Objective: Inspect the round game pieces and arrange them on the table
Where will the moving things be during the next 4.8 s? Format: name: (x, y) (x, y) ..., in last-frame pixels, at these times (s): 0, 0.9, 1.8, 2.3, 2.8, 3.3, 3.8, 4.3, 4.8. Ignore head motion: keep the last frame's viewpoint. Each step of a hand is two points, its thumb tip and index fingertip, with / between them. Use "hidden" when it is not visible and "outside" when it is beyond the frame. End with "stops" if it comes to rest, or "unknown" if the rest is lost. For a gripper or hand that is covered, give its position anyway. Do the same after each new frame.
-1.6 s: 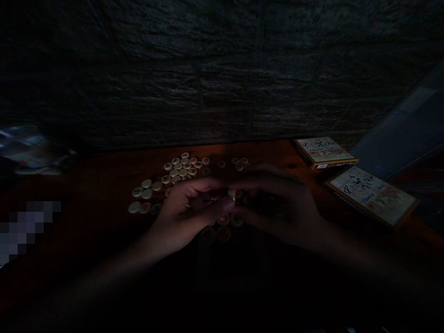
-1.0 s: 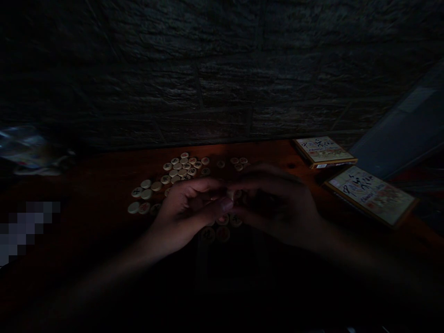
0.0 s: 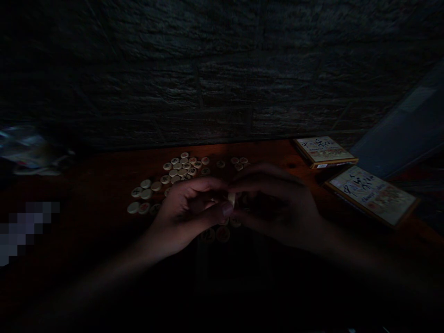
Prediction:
left hand: (236, 206)/(235, 192) (232, 195)/(234, 189) (236, 206)/(237, 192) (231, 190)/(231, 186) (234, 205)/(233, 190) (234, 196)/(232, 185) (233, 195)/(235, 185) (237, 203)/(239, 189) (234, 196)/(233, 186)
right hand: (232, 219)/(229, 195) (238, 206)/(224, 179) (229, 205)/(239, 194) (231, 205)/(231, 184) (231, 202)/(234, 188) (234, 197)/(232, 184) (230, 206)/(235, 186) (231, 206)/(236, 190) (232, 202)/(233, 187)

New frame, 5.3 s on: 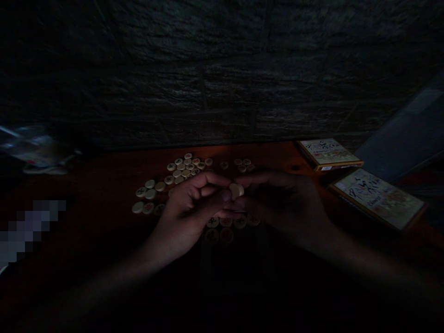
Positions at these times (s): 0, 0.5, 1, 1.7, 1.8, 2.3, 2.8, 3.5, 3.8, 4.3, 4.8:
round wooden game piece with red character: (236, 191) (237, 197) (237, 195) (238, 195) (238, 197) (245, 205) (246, 228) (245, 235) (244, 236) stops
left hand: (237, 192)/(236, 190) (240, 197)/(240, 192) (236, 194)/(245, 185) (238, 191)/(240, 180) (236, 191)/(238, 179) (220, 181)/(225, 181) (221, 182)/(228, 187) (219, 181)/(226, 187) (221, 185)/(229, 189) (222, 184)/(229, 188) (225, 186)/(231, 193)
right hand: (236, 205)/(233, 182) (235, 215)/(231, 188) (237, 214)/(233, 185) (238, 213)/(235, 189) (238, 213)/(235, 193) (252, 220)/(244, 211) (258, 237)/(246, 230) (256, 242)/(246, 237) (256, 240)/(244, 238) (260, 246)/(242, 247) (252, 240)/(238, 244)

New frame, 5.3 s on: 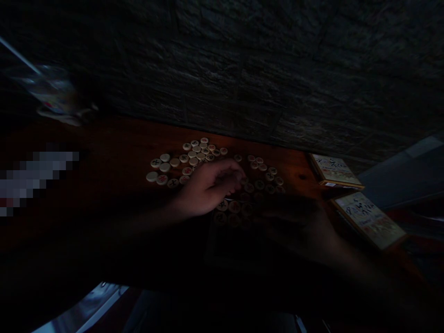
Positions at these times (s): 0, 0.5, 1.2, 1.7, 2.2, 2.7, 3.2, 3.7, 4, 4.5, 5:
round wooden game piece with black character: (259, 185) (259, 185) (259, 185) (261, 185) (254, 167) (251, 177) (252, 182) (252, 184) (250, 185) (251, 183) (254, 187)
left hand: (241, 177)/(245, 182) (229, 157)/(231, 161) (233, 175)/(234, 176) (233, 172)/(235, 174) (249, 170)/(249, 175) (249, 182)/(253, 178) (249, 186)/(254, 180) (248, 185)/(255, 179) (251, 182)/(252, 184) (255, 185)/(258, 174) (256, 194)/(266, 178)
right hand: (260, 220)/(255, 218) (276, 183)/(267, 177) (266, 184)/(257, 176) (261, 187)/(256, 185) (252, 175)/(249, 165) (257, 180)/(253, 175) (250, 181)/(254, 183) (254, 181)/(255, 184) (250, 187)/(252, 189) stops

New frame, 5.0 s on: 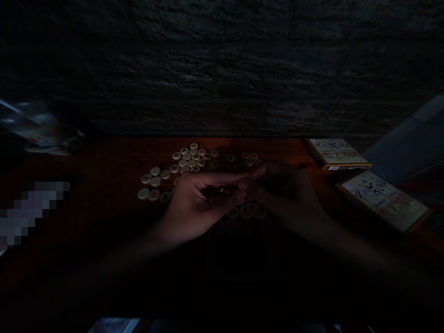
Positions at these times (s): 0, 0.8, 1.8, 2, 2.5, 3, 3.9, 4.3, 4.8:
round wooden game piece with black character: (244, 189) (243, 190) (243, 185) (242, 183) (246, 182) (243, 181) stops
left hand: (249, 196)/(256, 177) (250, 194)/(248, 181) (248, 193)/(249, 174) (247, 191)/(247, 173) (244, 184)/(247, 171) (244, 180)/(246, 170) (243, 180)/(246, 170) (243, 182)/(244, 170) (244, 183)/(245, 174)
right hand: (237, 189)/(245, 189) (237, 187)/(244, 193) (237, 186)/(242, 189) (241, 182)/(238, 184) (235, 192)/(244, 187) (240, 183)/(237, 184) (237, 197)/(238, 183) (241, 191)/(238, 182) (235, 193)/(237, 187)

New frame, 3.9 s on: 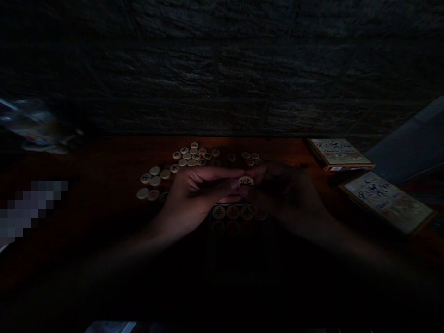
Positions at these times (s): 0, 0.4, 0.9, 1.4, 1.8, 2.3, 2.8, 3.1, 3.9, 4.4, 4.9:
round wooden game piece with black character: (246, 183) (243, 180) (244, 182) (246, 188) (243, 186) (244, 185) (243, 183) (245, 185) (240, 174) (246, 180) (247, 183)
left hand: (245, 181)/(248, 170) (245, 182)/(246, 171) (246, 183)/(247, 174) (250, 192)/(252, 178) (253, 198)/(249, 178) (244, 180)/(247, 176) (242, 178)/(245, 174) (251, 196)/(252, 179) (240, 175)/(241, 166) (247, 182)/(245, 171) (245, 181)/(250, 171)
right hand: (239, 198)/(240, 184) (243, 191)/(240, 183) (237, 193)/(238, 187) (241, 185)/(244, 191) (241, 184)/(243, 192) (236, 196)/(242, 190) (245, 180)/(244, 188) (242, 183)/(246, 191) (246, 186)/(244, 170) (242, 195)/(245, 178) (242, 198)/(245, 181)

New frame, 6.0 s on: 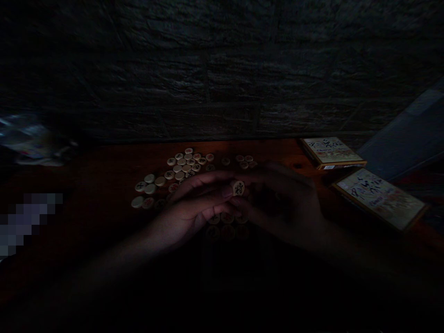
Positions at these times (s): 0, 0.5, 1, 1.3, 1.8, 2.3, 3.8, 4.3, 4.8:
left hand: (235, 188)/(241, 176) (236, 189)/(237, 171) (238, 189)/(242, 180) (238, 195)/(239, 178) (241, 194)/(241, 181) (240, 192)/(247, 182) (238, 193)/(242, 183) stops

